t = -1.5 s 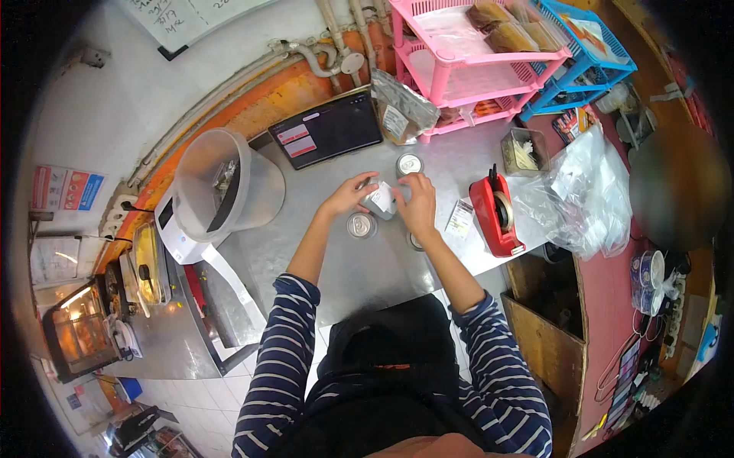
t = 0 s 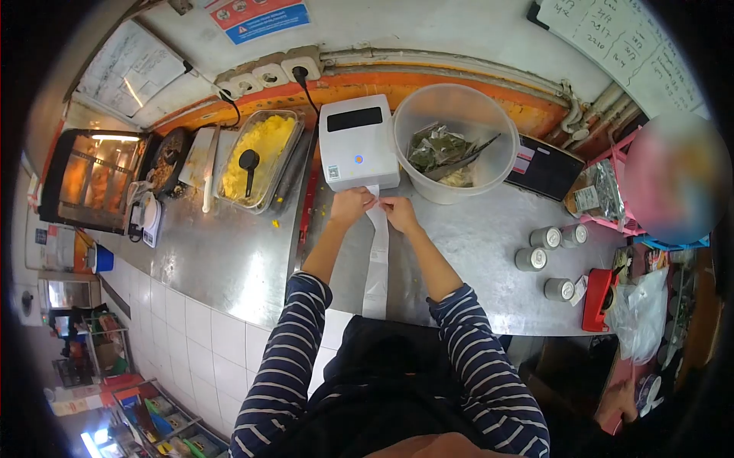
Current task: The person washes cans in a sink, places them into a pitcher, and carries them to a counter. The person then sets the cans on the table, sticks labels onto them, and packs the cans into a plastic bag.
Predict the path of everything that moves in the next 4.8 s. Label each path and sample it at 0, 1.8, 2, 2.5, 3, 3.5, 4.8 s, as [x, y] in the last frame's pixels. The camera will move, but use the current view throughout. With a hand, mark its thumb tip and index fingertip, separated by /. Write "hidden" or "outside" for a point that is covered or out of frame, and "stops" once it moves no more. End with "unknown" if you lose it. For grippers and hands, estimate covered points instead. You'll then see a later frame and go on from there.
left hand: [374, 201]/[371, 199] [589, 346]/[587, 344] [595, 348]/[593, 346] [487, 263]/[483, 259] [540, 325]/[545, 327] [569, 296]/[570, 277] [591, 291]/[590, 275]
right hand: [383, 203]/[380, 200] [608, 349]/[605, 346] [610, 348]/[607, 346] [588, 343]/[591, 335] [545, 352]/[532, 354] [570, 326]/[567, 328] [572, 355]/[571, 347]

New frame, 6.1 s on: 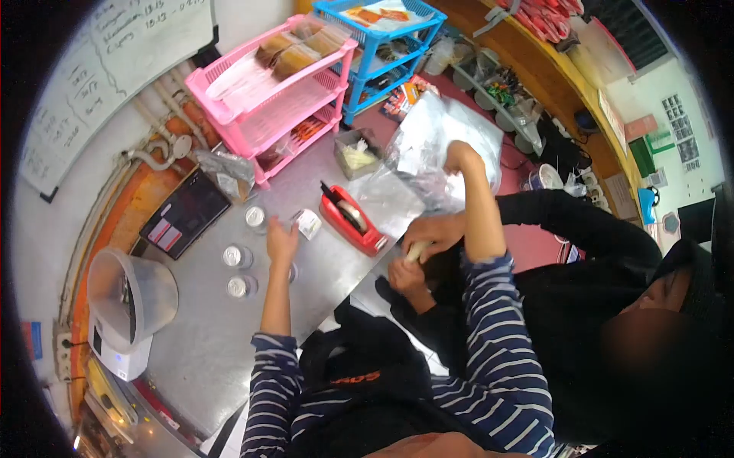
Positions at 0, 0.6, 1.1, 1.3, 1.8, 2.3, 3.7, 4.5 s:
clear plastic bag: hidden [459, 177] [455, 184] [478, 136] [417, 153] [355, 333] [313, 372] [255, 390]
left hand: [294, 226]/[280, 215] [330, 316]/[323, 307] [391, 243]/[387, 219] [331, 297]/[322, 276] [293, 325]/[273, 302] [293, 367]/[290, 351] [241, 372]/[247, 366] [237, 380]/[228, 381]
right hand: [450, 172]/[450, 170] [469, 155]/[475, 158] [472, 147]/[469, 144] [515, 103]/[509, 97] [426, 150]/[420, 158] [438, 270]/[437, 286] [366, 339]/[377, 334] [267, 373]/[265, 376]

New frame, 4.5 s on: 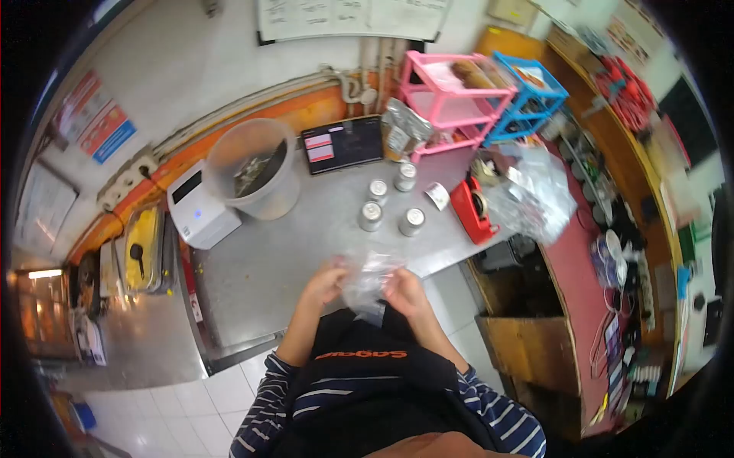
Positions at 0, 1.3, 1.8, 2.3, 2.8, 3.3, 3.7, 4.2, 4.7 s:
silver drink can: [377, 191] [377, 191] [377, 191] [377, 191] [377, 191] [377, 191] [377, 191] [346, 232] [358, 243]
silver drink can: [370, 215] [370, 215] [370, 215] [370, 215] [366, 217] [329, 255] [337, 256] stops
silver drink can: [412, 221] [412, 221] [381, 216] [347, 260] [343, 274] stops
clear plastic bag: [367, 281] [379, 245] [344, 255] [315, 257] [350, 252] [345, 255] [341, 244] stops
left hand: [351, 267]/[338, 266] [342, 236]/[335, 225] [327, 244]/[319, 251] [283, 255]/[280, 249] [305, 256]/[301, 248] [290, 236]/[288, 224] [298, 233]/[299, 228] [301, 244]/[299, 238] [291, 254]/[284, 244]
right hand: [396, 263]/[392, 265] [411, 220]/[413, 216] [381, 230]/[383, 201] [367, 267]/[349, 249] [374, 213]/[362, 199] [347, 258]/[323, 233] [348, 228]/[340, 222] [354, 239]/[346, 210] [370, 242]/[355, 241]

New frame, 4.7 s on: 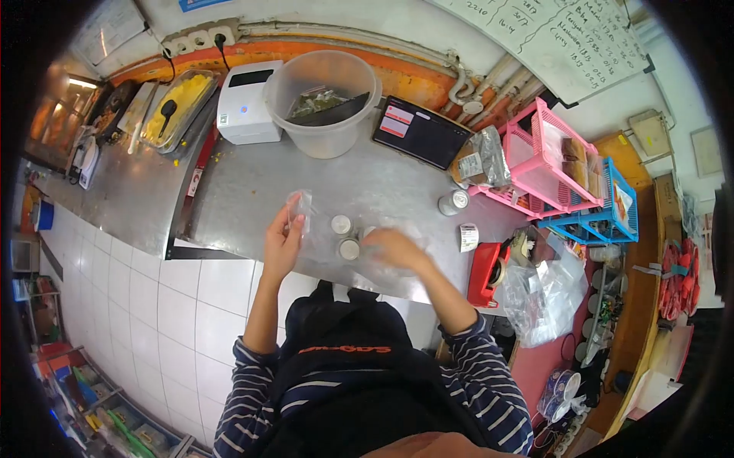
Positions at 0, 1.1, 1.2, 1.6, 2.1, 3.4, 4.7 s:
silver drink can: [370, 237] [363, 258] stops
clear plastic bag: [350, 238] [341, 253] [347, 251] [359, 247] [353, 241] [373, 249] [398, 245]
left hand: [300, 216]/[301, 201] [296, 250]/[298, 254] [286, 247]/[286, 257] [390, 251]/[384, 237] [343, 262]/[339, 221] [378, 235]/[378, 232] [399, 243]/[400, 241]
right hand: [381, 245]/[369, 235] [381, 255]/[385, 240] [409, 262]/[420, 247] [394, 280]/[390, 274] [346, 247]/[342, 231] [361, 201]/[358, 200] [423, 289]/[421, 288]

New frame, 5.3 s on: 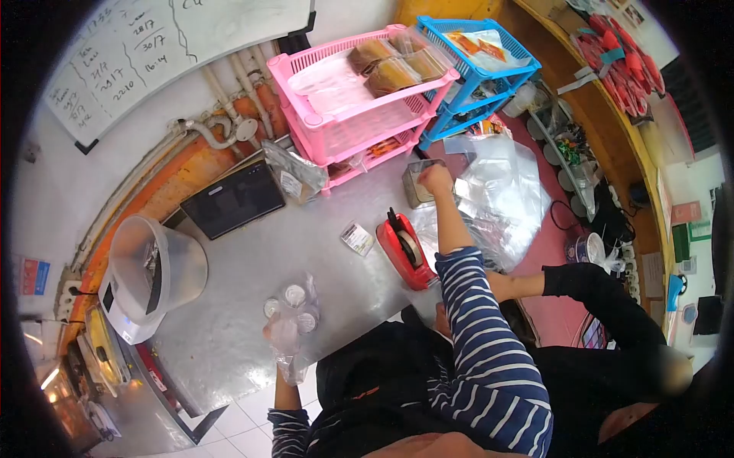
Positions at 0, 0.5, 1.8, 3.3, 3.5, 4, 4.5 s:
clear plastic bag: [292, 324] [288, 337] [289, 343] [291, 347] [292, 348] [295, 347] [301, 342]
left hand: [292, 322]/[290, 318] [299, 331]/[299, 325] [287, 334]/[280, 329] [289, 341]/[291, 330] [290, 341]/[293, 330] stops
right hand: [422, 176]/[424, 177] [334, 263]/[332, 259] [296, 339]/[300, 335] [303, 331]/[302, 326] [301, 332]/[300, 326] [305, 328]/[306, 325] [305, 319]/[306, 317]

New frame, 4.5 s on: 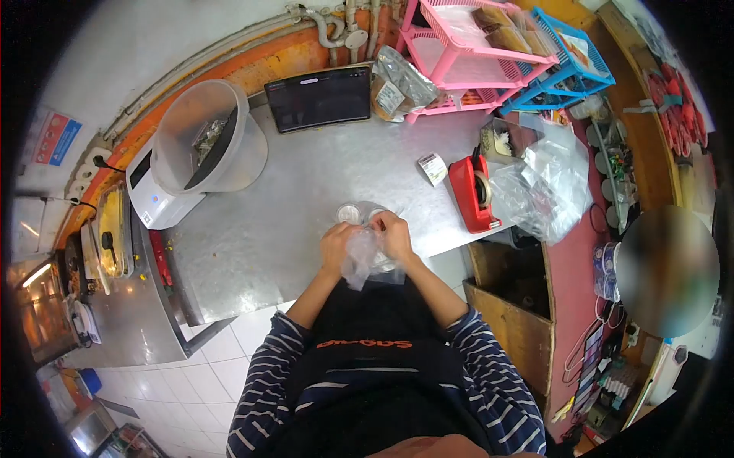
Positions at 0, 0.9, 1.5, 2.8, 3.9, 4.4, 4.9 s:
printed paper order slip: [432, 168] [430, 168] [382, 227] [382, 226] [380, 224] [385, 226] [393, 241]
left hand: [360, 240]/[361, 230] [304, 240]/[295, 226] [380, 231]/[380, 221] [378, 238]/[380, 220] [378, 240]/[380, 224] [374, 241]/[362, 213] [368, 247]/[359, 242]
right hand: [375, 224]/[376, 222] [433, 161]/[441, 155] [431, 211]/[433, 201] [506, 225]/[506, 226] [390, 229]/[396, 229] [408, 233]/[415, 242] [461, 341]/[457, 342]

